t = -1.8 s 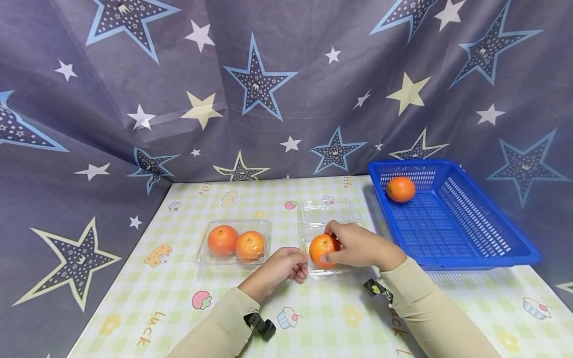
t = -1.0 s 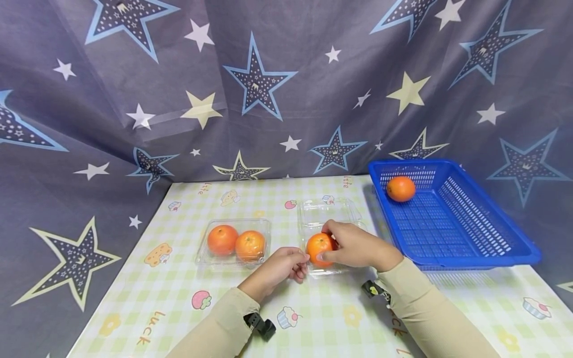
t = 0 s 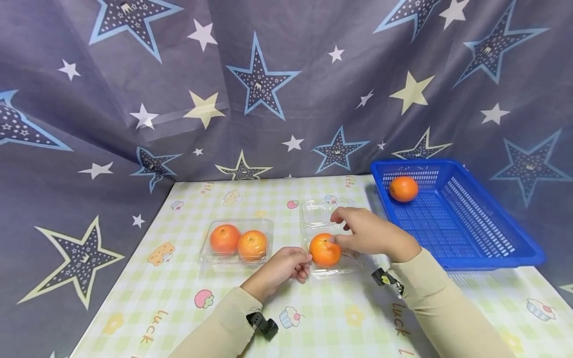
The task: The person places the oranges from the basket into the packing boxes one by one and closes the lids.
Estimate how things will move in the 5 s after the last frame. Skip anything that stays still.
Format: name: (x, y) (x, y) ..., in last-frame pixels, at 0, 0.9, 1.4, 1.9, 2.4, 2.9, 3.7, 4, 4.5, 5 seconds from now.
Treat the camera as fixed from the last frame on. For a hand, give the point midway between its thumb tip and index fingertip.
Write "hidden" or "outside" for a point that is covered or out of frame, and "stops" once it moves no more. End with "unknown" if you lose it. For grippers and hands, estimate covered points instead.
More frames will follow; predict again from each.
orange: (404, 189) (404, 189) (404, 189) (403, 190) (402, 190) (403, 190) (402, 190) (401, 190) (406, 195) (410, 207)
right hand: (324, 230) (339, 213) (350, 200) (368, 190) (383, 185) (387, 184) (390, 187) (390, 187) (394, 199) (394, 205)

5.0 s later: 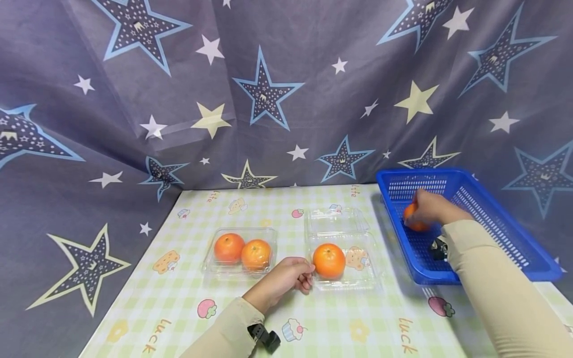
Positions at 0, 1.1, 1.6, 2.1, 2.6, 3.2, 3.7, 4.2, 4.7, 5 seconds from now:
orange: (415, 217) (417, 212) (419, 203) (423, 197) (430, 194) (431, 195) (421, 200) (400, 212) (383, 224) (373, 231)
right hand: (400, 214) (401, 215) (402, 204) (406, 194) (415, 187) (414, 188) (404, 193) (381, 210) (364, 223) (358, 231)

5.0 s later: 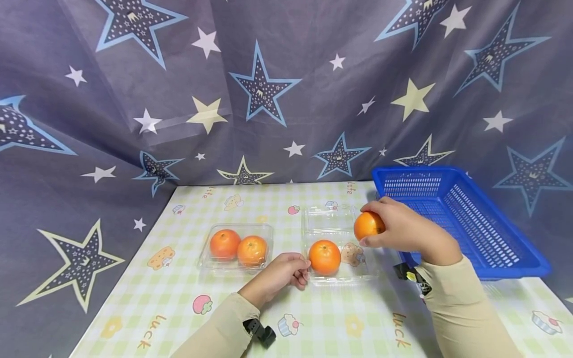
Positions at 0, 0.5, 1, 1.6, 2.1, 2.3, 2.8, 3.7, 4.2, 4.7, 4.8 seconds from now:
orange: (369, 228) (358, 241) (350, 250) (347, 253) (347, 256) (348, 257) (350, 258) (348, 254) stops
left hand: (303, 268) (302, 267) (300, 267) (295, 266) (295, 266) (294, 262) (295, 254) (294, 233) (297, 231) (290, 228) (290, 228)
right hand: (354, 228) (346, 241) (339, 249) (335, 252) (335, 256) (335, 257) (333, 253) (353, 225) stops

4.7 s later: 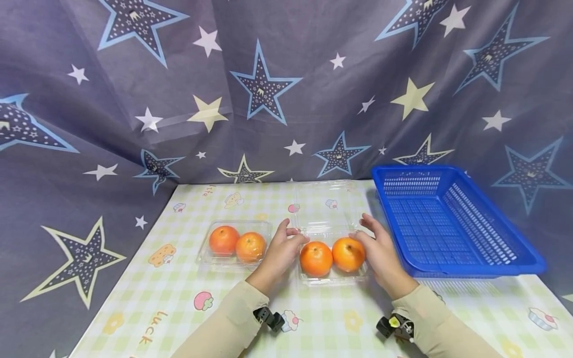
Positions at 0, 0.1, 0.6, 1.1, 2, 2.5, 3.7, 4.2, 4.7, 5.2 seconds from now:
clear plastic clamshell box: (330, 240) (330, 239) (332, 244) (331, 248) stops
left hand: (290, 226) (290, 226) (290, 223) (286, 218) (289, 233) (289, 246) (294, 271) stops
right hand: (350, 222) (351, 221) (358, 219) (360, 221) (357, 232) (359, 244) (359, 270) stops

